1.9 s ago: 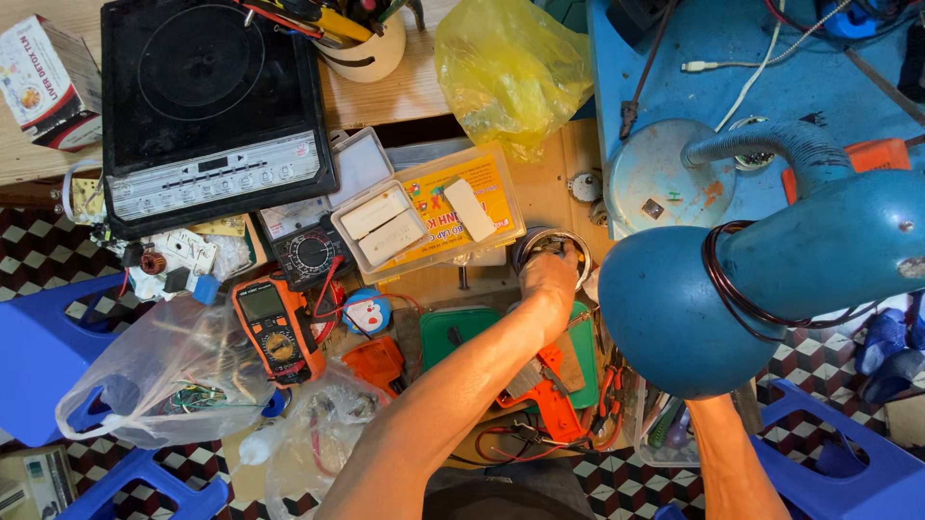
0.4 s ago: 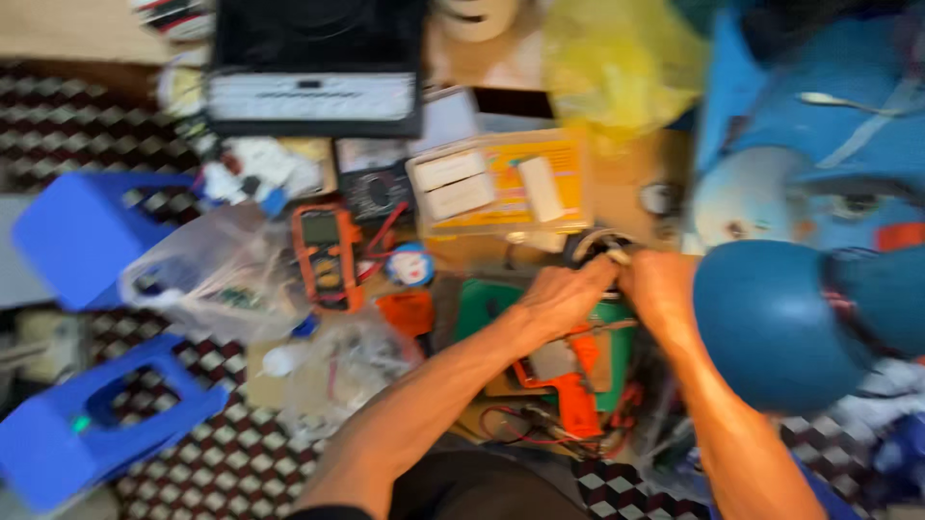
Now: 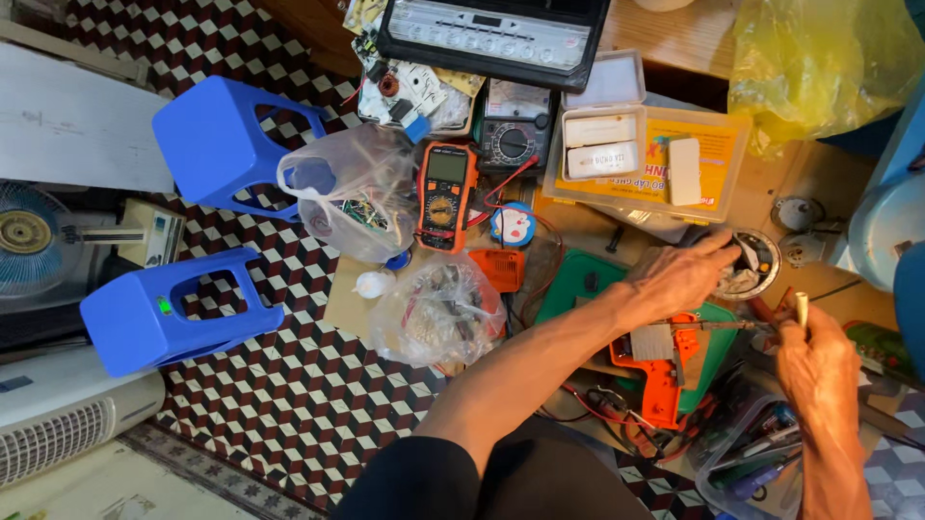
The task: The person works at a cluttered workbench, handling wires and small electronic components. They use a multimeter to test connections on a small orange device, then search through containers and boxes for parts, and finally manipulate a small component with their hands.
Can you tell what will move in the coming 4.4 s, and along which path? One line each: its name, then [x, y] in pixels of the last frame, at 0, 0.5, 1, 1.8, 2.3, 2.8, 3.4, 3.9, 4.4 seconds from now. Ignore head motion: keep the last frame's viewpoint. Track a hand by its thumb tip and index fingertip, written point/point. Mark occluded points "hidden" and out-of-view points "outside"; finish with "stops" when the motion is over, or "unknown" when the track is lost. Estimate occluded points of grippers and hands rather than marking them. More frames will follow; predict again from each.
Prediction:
thick cream insulating sleeve: [802, 309] [748, 443] [555, 473] outside outside [627, 400] [615, 393] outside [841, 272]
left hand: [708, 280]/[727, 256] [520, 357]/[512, 363] [565, 451]/[570, 454] [597, 444]/[610, 437] [624, 472]/[632, 467] [488, 345]/[499, 317] [486, 287]/[492, 291] [567, 322]/[572, 318] [555, 335]/[559, 335]
right hand: [785, 319]/[789, 310] [738, 436]/[723, 439] [553, 468]/[545, 469] outside/[587, 509] [641, 499]/[637, 492] [655, 402]/[656, 379] [627, 391]/[628, 381] [904, 400]/[896, 382] [813, 269]/[813, 267]

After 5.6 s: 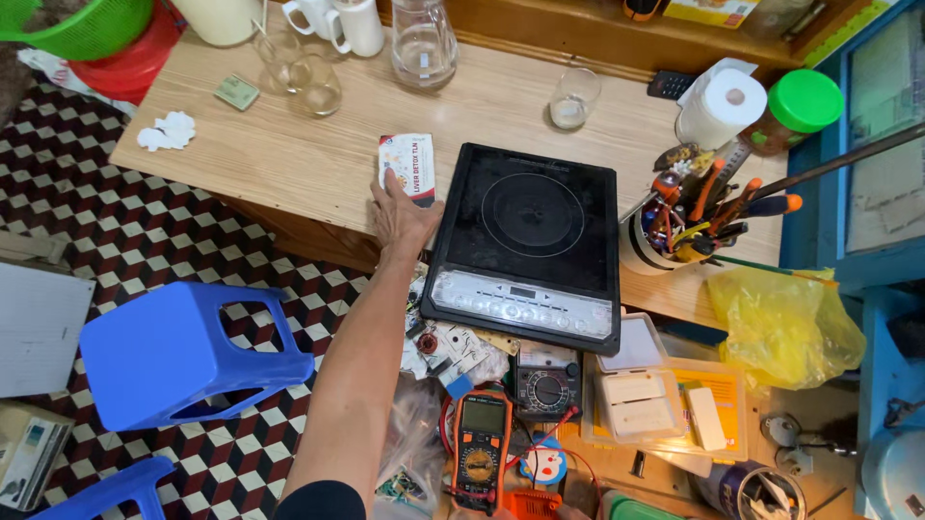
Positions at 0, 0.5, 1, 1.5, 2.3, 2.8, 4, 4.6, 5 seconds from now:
white and red Liver Detox carton: [408, 168] [411, 183] outside outside outside outside outside outside outside
left hand: [439, 208]/[383, 169] [429, 216]/[387, 186] outside outside outside outside outside outside outside
right hand: [592, 501]/[600, 483] outside/[564, 516] outside outside outside outside outside outside outside

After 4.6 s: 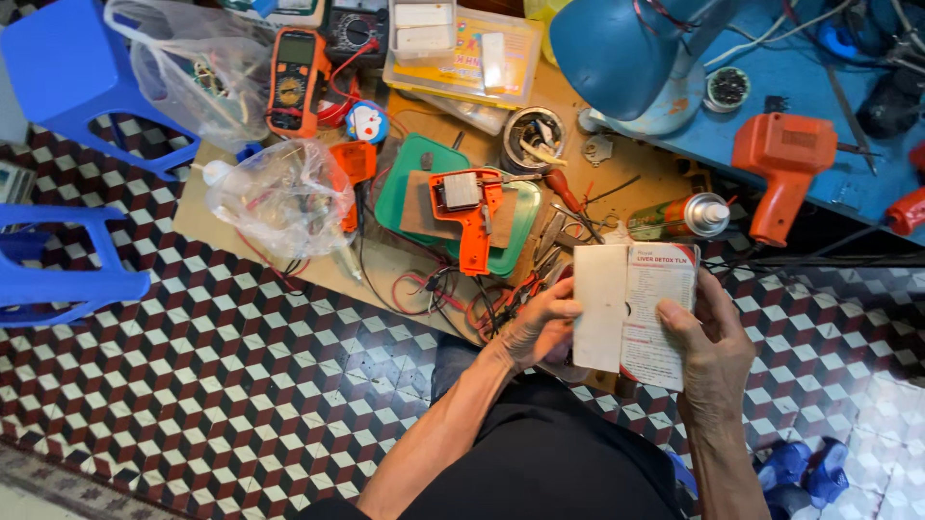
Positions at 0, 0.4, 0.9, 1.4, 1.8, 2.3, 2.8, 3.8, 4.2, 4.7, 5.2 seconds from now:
white and red Liver Detox carton: [659, 315] [640, 329] [572, 334] stops
two-compartment tray of small parts: [600, 308] [572, 283] [575, 255] [590, 213] [577, 204] [573, 207] [573, 213] stops
left hand: [573, 304]/[598, 280] [526, 269]/[566, 274] [530, 239]/[571, 244] [564, 211]/[569, 200] [570, 219]/[563, 199] [569, 207]/[566, 195] [566, 211]/[563, 200] [564, 212]/[569, 204] [565, 220]/[567, 205] [571, 231]/[558, 211] [568, 220]/[564, 210]
right hand: [674, 307]/[698, 267] [613, 329]/[668, 300] [635, 262]/[626, 245] [612, 206]/[618, 181] [585, 186]/[597, 164] [589, 182]/[594, 168] [588, 188]/[589, 175] [628, 185]/[609, 188] [629, 198]/[615, 199] [599, 199]/[605, 210] [616, 205]/[609, 214]

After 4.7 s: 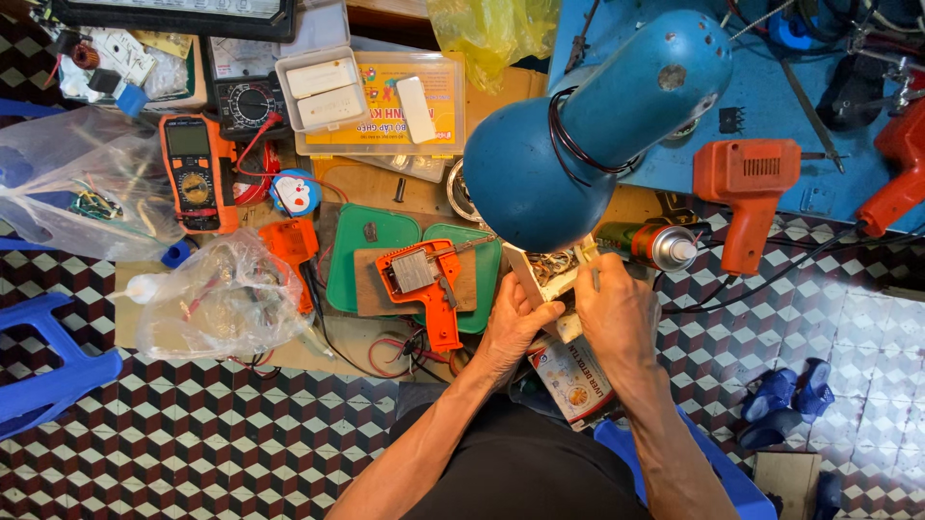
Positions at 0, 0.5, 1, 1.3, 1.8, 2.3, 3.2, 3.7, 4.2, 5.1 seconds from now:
two-compartment tray of small parts: [556, 285] [560, 283] [561, 273] [573, 275] [569, 273] [569, 277] [556, 279] [550, 290] [549, 293] [564, 293]
left hand: [559, 305]/[538, 266] [554, 297]/[544, 266] [555, 305]/[547, 263] [550, 293]/[549, 264] [549, 299]/[546, 261] [540, 295]/[543, 258] [539, 292]/[535, 256] [544, 299]/[538, 261] stops
right hand: [583, 265]/[590, 269] [603, 277]/[596, 279] [558, 266]/[554, 259] [545, 286]/[539, 273] [546, 277]/[543, 260] [535, 288]/[535, 270] [610, 270]/[614, 262] [562, 269]/[553, 264] [564, 260]/[566, 270] [607, 265]/[584, 253]

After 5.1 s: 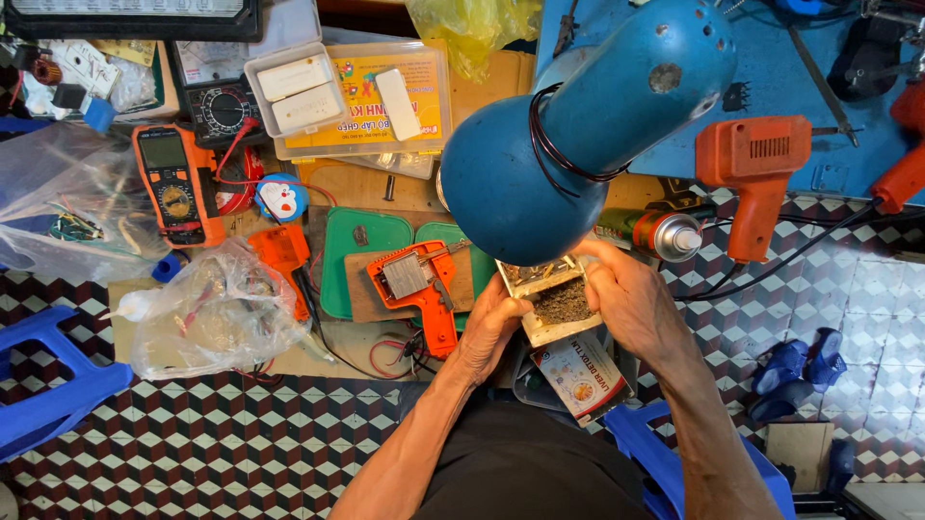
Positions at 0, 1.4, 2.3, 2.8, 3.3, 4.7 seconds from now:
two-compartment tray of small parts: [552, 292] [546, 292] [550, 293] [546, 293] [547, 290] [564, 330]
left hand: [526, 304]/[527, 258] [523, 297]/[532, 256] [531, 298]/[529, 255] [526, 302]/[524, 262] [531, 298]/[528, 267] [555, 362]/[555, 323]
right hand: [595, 263]/[571, 248] [562, 263]/[554, 268] [555, 257]/[553, 257] [568, 274]/[540, 260] [564, 262]/[557, 250] [663, 351]/[641, 338]

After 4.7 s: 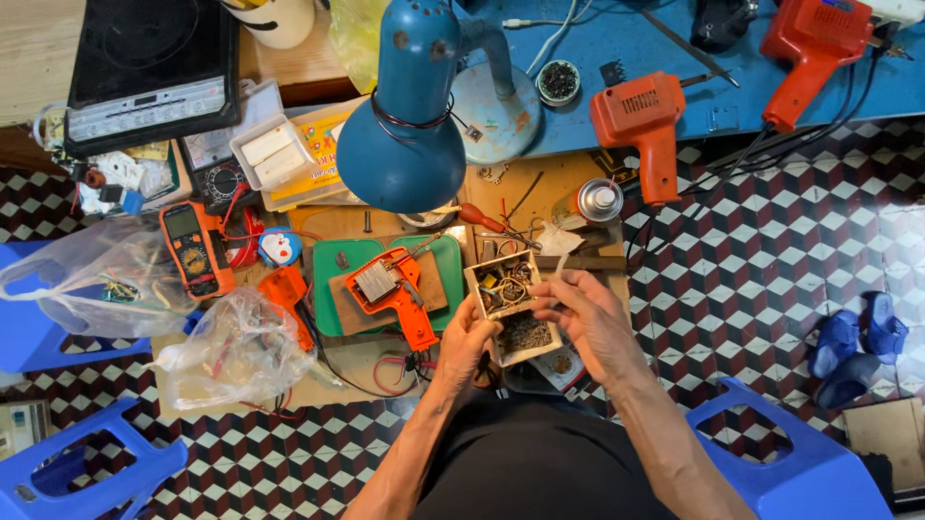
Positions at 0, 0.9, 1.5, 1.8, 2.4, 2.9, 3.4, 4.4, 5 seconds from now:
two-compartment tray of small parts: [513, 306] [510, 212] [519, 191] [506, 189] stops
thin white insulating sleeve: [561, 266] [604, 304] [594, 311] [554, 291] hidden hidden [390, 370] [406, 381] [342, 383]
small black switch with wires: [412, 363] [412, 363] [412, 363] [412, 363] [412, 363] [412, 363] [412, 363] [384, 339] [390, 389]
left hand: [495, 324]/[496, 295] [495, 228]/[497, 212] [506, 197]/[484, 188] [501, 254]/[504, 241] [387, 321]/[396, 309] [240, 327]/[258, 317] [320, 356]/[327, 358] [374, 354]/[369, 342] [329, 393]/[347, 385]
right hand: [559, 280]/[547, 279] [609, 319]/[602, 303] [608, 325]/[597, 321] [574, 304]/[558, 307] [463, 322]/[452, 311] [429, 358]/[427, 353] [392, 370]/[402, 365] [400, 383]/[407, 380] [352, 401]/[358, 373]

